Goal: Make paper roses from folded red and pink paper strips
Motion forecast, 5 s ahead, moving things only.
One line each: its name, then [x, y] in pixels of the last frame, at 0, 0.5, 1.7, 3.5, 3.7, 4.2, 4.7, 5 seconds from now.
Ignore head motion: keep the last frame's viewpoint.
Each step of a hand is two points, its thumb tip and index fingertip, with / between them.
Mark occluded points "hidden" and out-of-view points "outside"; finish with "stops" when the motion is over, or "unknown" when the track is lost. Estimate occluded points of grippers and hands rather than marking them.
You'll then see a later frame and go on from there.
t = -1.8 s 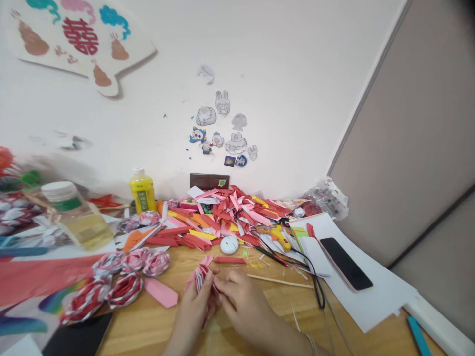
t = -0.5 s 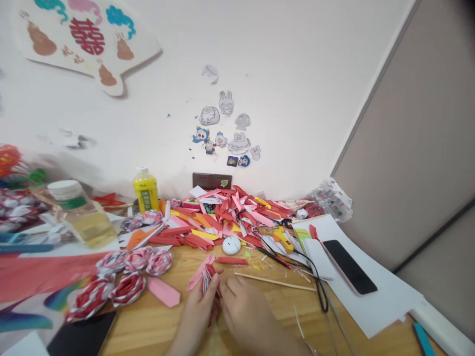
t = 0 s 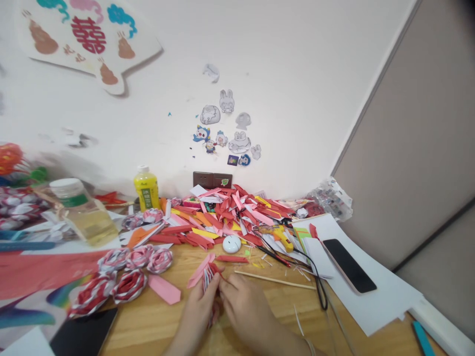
bundle of red, pink and white folded strips: [211, 280] [227, 299] [219, 294] [218, 292] [221, 298] [212, 296] [215, 294] [217, 293]
white folded paper strip: hidden hidden hidden [219, 270] [224, 274] [222, 280] [226, 278] [221, 284]
left hand: [225, 272]/[222, 283] [238, 285]/[235, 301] [225, 271]/[230, 284] [225, 274]/[224, 288] [230, 278]/[231, 293] [223, 271]/[224, 285] unknown
right hand: [223, 293]/[214, 287] [230, 277]/[220, 270] [209, 241]/[203, 240] [229, 291]/[216, 279] [233, 283]/[222, 275] [232, 302]/[218, 279] [233, 296]/[220, 278] [228, 307]/[215, 283]

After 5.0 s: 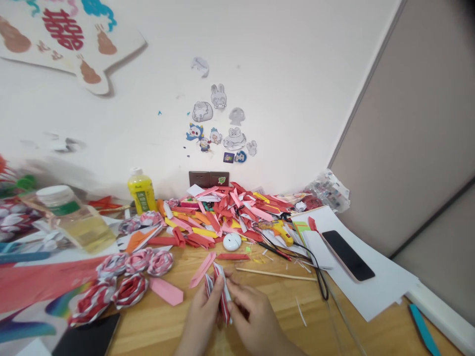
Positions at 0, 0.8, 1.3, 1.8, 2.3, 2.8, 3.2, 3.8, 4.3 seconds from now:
bundle of red, pink and white folded strips: [219, 292] [215, 286] [217, 294] [213, 297] [214, 298] [210, 296] [215, 298] [214, 301] [210, 299]
left hand: [229, 274]/[230, 277] [223, 272]/[228, 270] [213, 268]/[225, 263] [214, 273]/[229, 264] [208, 269]/[227, 260] [211, 271]/[224, 281] [219, 277]/[228, 285] [213, 272]/[228, 280] [211, 275]/[226, 286]
right hand: [231, 305]/[217, 282] [229, 312]/[216, 280] [234, 308]/[219, 279] [231, 318]/[215, 288] [232, 320]/[214, 291] [224, 320]/[209, 294] [227, 318]/[213, 281] [225, 320]/[218, 285] [222, 323]/[211, 309]

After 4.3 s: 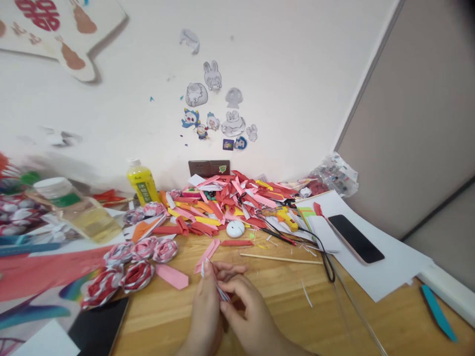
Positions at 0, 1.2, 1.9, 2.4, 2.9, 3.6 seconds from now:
bundle of red, pink and white folded strips: [214, 283] [212, 275] [210, 268] [200, 258] [218, 270] [227, 274]
left hand: [214, 260]/[230, 270] [218, 254]/[232, 262] [219, 262]/[228, 272] [204, 250]/[210, 267] [233, 259]/[225, 281] [241, 271]/[230, 297]
right hand: [226, 305]/[215, 292] [227, 292]/[214, 279] [230, 295]/[213, 275] [233, 292]/[228, 300] [223, 258]/[214, 258] [225, 272]/[220, 275]

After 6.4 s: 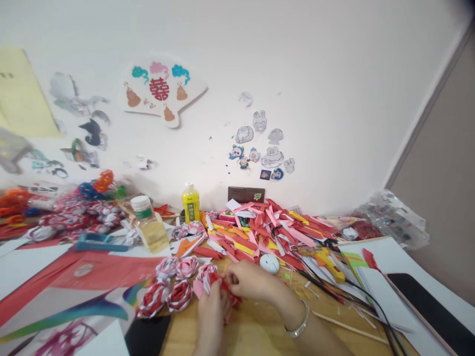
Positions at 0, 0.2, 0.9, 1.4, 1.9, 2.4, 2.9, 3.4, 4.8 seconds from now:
bundle of red, pink and white folded strips: [215, 287] [218, 287] [223, 287] [226, 286] [231, 285] [230, 285] [227, 281] [231, 283] [233, 281]
red folded paper strip: [229, 292] [233, 293] [240, 293] [242, 293] hidden hidden hidden hidden hidden
left hand: [224, 274]/[220, 299] [227, 275]/[222, 302] [232, 274]/[232, 291] [234, 276]/[231, 293] [241, 275]/[240, 296] [241, 275]/[236, 295] [235, 272]/[233, 305] [241, 273]/[238, 299] [239, 272]/[238, 298]
right hand: [237, 288]/[231, 292] [239, 290]/[234, 294] [195, 253]/[195, 246] [234, 247]/[229, 248] [247, 287]/[245, 298] [251, 293]/[250, 303] [250, 296]/[249, 296] [244, 297]/[246, 300] [247, 282]/[240, 279]

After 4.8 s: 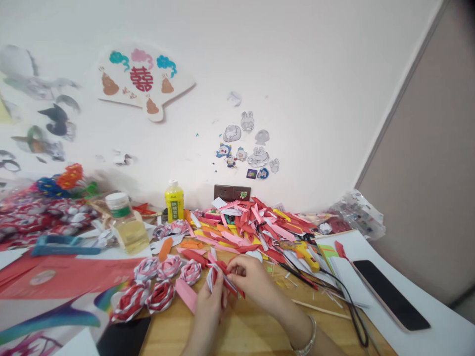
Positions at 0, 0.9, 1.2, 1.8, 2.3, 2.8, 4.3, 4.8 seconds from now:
bundle of red, pink and white folded strips: [217, 278] [222, 283] [217, 283] [216, 282] [233, 294] [231, 293] [227, 293] [225, 289]
pink folded paper strip: [213, 256] [213, 256] [213, 256] [213, 256] [214, 268] [205, 278] stops
left hand: [224, 268]/[223, 294] [232, 273]/[230, 288] [224, 272]/[226, 298] [222, 271]/[227, 300] [238, 281]/[242, 297] [236, 279]/[238, 300] [234, 277]/[237, 294] [232, 273]/[236, 287]
right hand: [231, 278]/[225, 275] [231, 274]/[227, 283] [228, 274]/[221, 283] [224, 290]/[212, 275] [213, 258]/[215, 264] [214, 260]/[217, 257] [214, 263]/[215, 257] [219, 254]/[221, 250]

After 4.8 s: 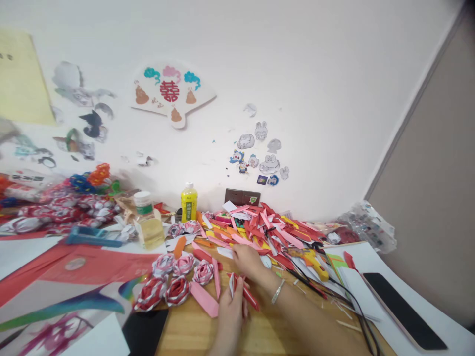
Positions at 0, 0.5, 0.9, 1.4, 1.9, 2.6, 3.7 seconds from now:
bundle of red, pink and white folded strips: [237, 288] [239, 289] [244, 291] [242, 291] [242, 290] [243, 288] [258, 306]
white folded paper strip: [226, 253] [245, 283] [245, 282] [245, 280] [245, 278] [247, 277] hidden
left hand: [245, 273]/[248, 288] [246, 277]/[244, 301] [253, 281]/[253, 289] [252, 278]/[245, 301] unknown
right hand: [229, 254]/[231, 251] [249, 282]/[247, 288] [255, 288]/[248, 290] [251, 295]/[243, 286] [256, 288]/[247, 279] [255, 291]/[245, 293] [264, 290]/[253, 286]

